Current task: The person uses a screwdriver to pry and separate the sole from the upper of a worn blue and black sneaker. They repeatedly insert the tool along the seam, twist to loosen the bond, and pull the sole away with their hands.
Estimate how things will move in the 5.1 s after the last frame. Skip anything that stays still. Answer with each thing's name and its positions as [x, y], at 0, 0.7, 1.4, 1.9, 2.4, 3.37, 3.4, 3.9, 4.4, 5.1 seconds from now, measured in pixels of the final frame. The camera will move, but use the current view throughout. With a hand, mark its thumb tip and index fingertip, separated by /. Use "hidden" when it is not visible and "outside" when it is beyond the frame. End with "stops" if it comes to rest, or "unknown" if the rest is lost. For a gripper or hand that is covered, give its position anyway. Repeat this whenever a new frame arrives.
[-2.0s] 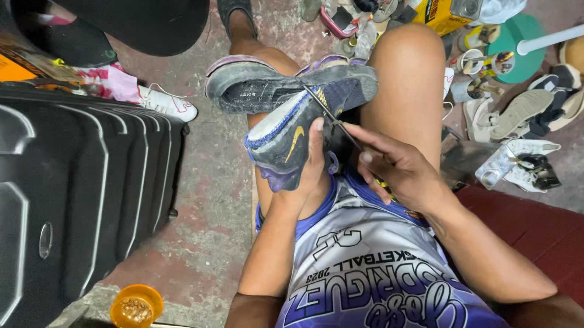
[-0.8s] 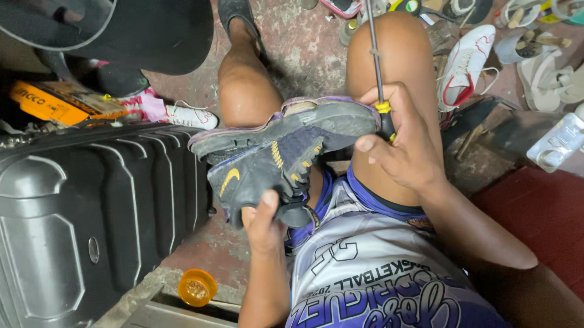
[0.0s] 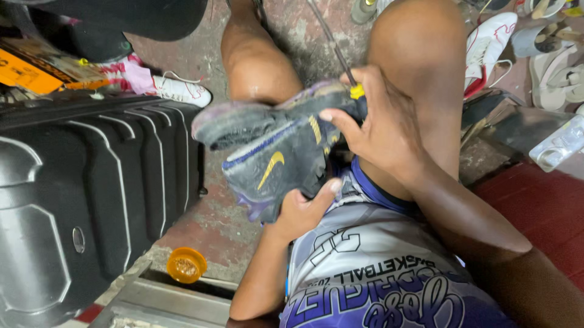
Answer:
worn blue and black sneaker with loose sole: [278, 144] [272, 127] [286, 112] [301, 132] [314, 122] [322, 109] [321, 109] [329, 92] [332, 85] [333, 89]
screwdriver with yellow and black handle: [342, 59] [327, 56] [381, 79] [341, 95] [338, 75] [418, 82] [427, 92] [316, 109] [334, 95] [341, 95]
left hand: [336, 185]/[333, 172] [336, 148]/[302, 113] [327, 128]/[300, 107] [296, 131]/[270, 97] [309, 124]/[283, 97] [297, 97]/[276, 88] [297, 96]/[275, 86] [311, 87]/[287, 89] [309, 72]/[291, 79] [293, 18]/[282, 41]
right hand: [323, 114]/[352, 75] [317, 108]/[341, 70] [386, 110]/[382, 89] [323, 162]/[351, 133] [301, 141]/[346, 91] [362, 126]/[390, 109] [367, 134]/[399, 119] [306, 184]/[348, 87] [322, 159]/[343, 83] [332, 161]/[343, 95]

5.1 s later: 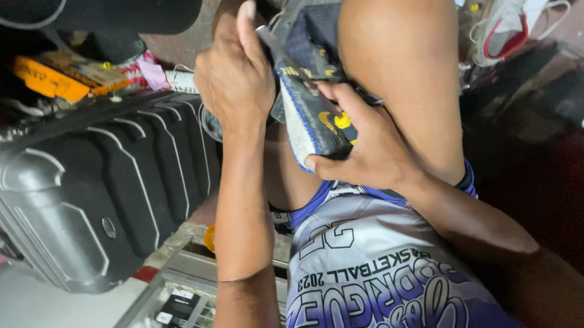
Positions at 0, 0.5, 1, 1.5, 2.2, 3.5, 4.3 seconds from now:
worn blue and black sneaker with loose sole: [306, 82] [302, 84] [306, 90] [288, 127] [320, 96] [339, 62] [349, 73]
screwdriver with yellow and black handle: [315, 88] [330, 87] [312, 101] [312, 118] [360, 43] [370, 69] [370, 82]
left hand: [248, 8]/[247, 32] outside/[237, 23] [282, 95]/[255, 89] [304, 187]/[264, 161] [307, 94]/[310, 78] [347, 71]/[322, 67] [356, 61]/[341, 64]
right hand: [309, 162]/[319, 88] [325, 167]/[320, 96] [306, 170]/[320, 93] [296, 187]/[315, 119] [353, 69]/[358, 44] [353, 87]/[371, 77] [375, 98]/[376, 88]

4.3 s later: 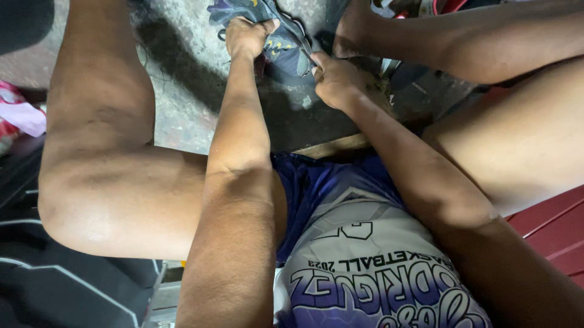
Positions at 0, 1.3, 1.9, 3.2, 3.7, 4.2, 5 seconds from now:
worn blue and black sneaker with loose sole: [272, 38] [270, 26] [273, 36] [281, 25] [276, 30] [282, 36] [284, 32]
screwdriver with yellow and black handle: [304, 50] [306, 36] [300, 25] [319, 20] [316, 39] [314, 33] [313, 32]
left hand: [276, 21]/[258, 29] [277, 14]/[261, 20] [280, 23]/[264, 35] [284, 9]/[267, 24] [281, 14]/[264, 25] [285, 18]/[266, 32] [289, 21]/[273, 34]
right hand: [315, 70]/[313, 54] [319, 62]/[307, 40] [315, 50]/[314, 43] [330, 39]/[332, 27] [327, 37]/[318, 20] [326, 51]/[321, 40] [316, 55]/[310, 41]

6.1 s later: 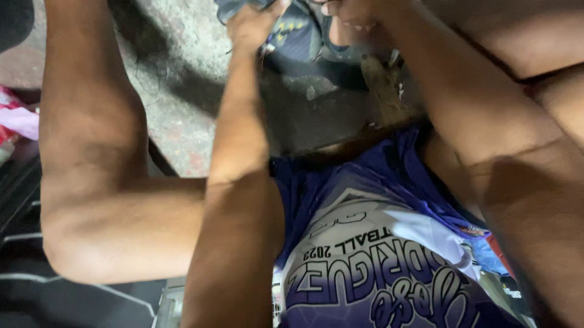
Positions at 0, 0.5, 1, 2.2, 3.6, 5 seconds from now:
worn blue and black sneaker with loose sole: [281, 26] [283, 27] [285, 33] [269, 28] [257, 24] [261, 25]
screwdriver with yellow and black handle: [324, 7] [315, 36] [322, 56] [313, 37] [298, 28] [304, 24]
left hand: [283, 8]/[264, 23] [285, 8]/[265, 22] [285, 12]/[263, 18] [245, 17]/[236, 28] [257, 5]/[239, 21] [267, 9]/[249, 22]
right hand: [343, 28]/[334, 17] [332, 62]/[322, 36] [323, 64]/[316, 35] [319, 43]/[310, 26] [307, 43]/[300, 23] [311, 35]/[303, 20]

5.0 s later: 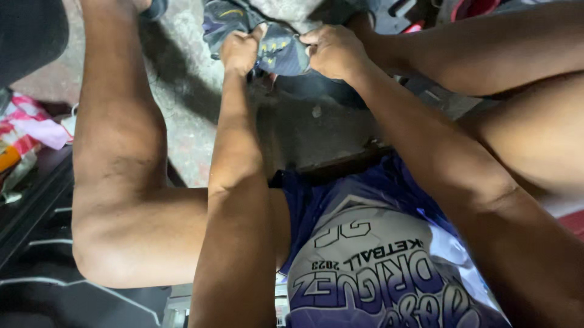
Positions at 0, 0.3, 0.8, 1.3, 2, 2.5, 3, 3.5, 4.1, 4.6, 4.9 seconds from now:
worn blue and black sneaker with loose sole: [260, 38] [261, 40] [257, 40] [249, 47] [212, 233] [186, 318] [224, 315] [237, 284] [235, 299] [204, 161] [246, 61]
screwdriver with yellow and black handle: [301, 37] [299, 38] hidden hidden [377, 198] [466, 226] [238, 263] [265, 203] [386, 322] [317, 196] [300, 83]
left hand: [266, 23]/[249, 35] [266, 23]/[252, 34] [265, 23]/[251, 35] [242, 23]/[239, 32] [248, 257]/[220, 225] [234, 323]/[209, 306] [287, 319]/[258, 309] [282, 300]/[263, 297] [276, 304]/[261, 285] [240, 165]/[232, 193] [263, 61]/[242, 57]
right hand: [308, 48]/[300, 33] [315, 62]/[299, 41] [299, 63]/[296, 44] [294, 43]/[278, 24] [439, 216]/[366, 189] [473, 254]/[422, 210] [241, 306]/[252, 250] [237, 239]/[224, 192] outside/[377, 325] [359, 220]/[333, 186] [318, 102]/[309, 84]

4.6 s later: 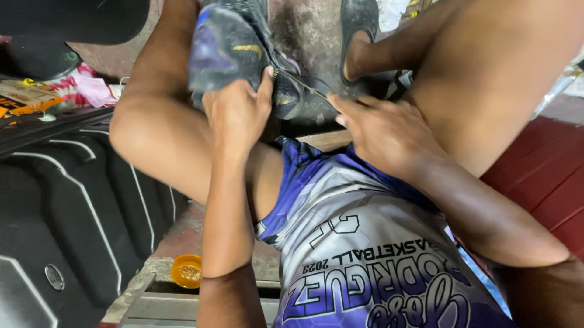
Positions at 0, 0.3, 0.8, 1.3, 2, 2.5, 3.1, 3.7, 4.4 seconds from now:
worn blue and black sneaker with loose sole: [246, 59] [283, 58] [291, 77] [295, 81] [284, 71] [281, 52] [289, 103] [305, 75] [282, 70]
screwdriver with yellow and black handle: [321, 96] [320, 73] [316, 83] [315, 82] [316, 73] hidden hidden hidden hidden
left hand: [271, 70]/[252, 104] [295, 60]/[280, 55] [304, 80]/[281, 79] [305, 84]/[298, 86] [294, 73]/[277, 86] [294, 68]/[277, 72] [307, 151]/[288, 123] [316, 127]/[198, 85] [290, 106]/[208, 77]
right hand: [348, 121]/[334, 95] [330, 89]/[325, 78] [331, 98]/[317, 87] [320, 92]/[322, 95] [320, 82]/[312, 73] [297, 40]/[316, 26] [326, 111]/[324, 103] [323, 102]/[311, 97] [303, 93]/[297, 73]

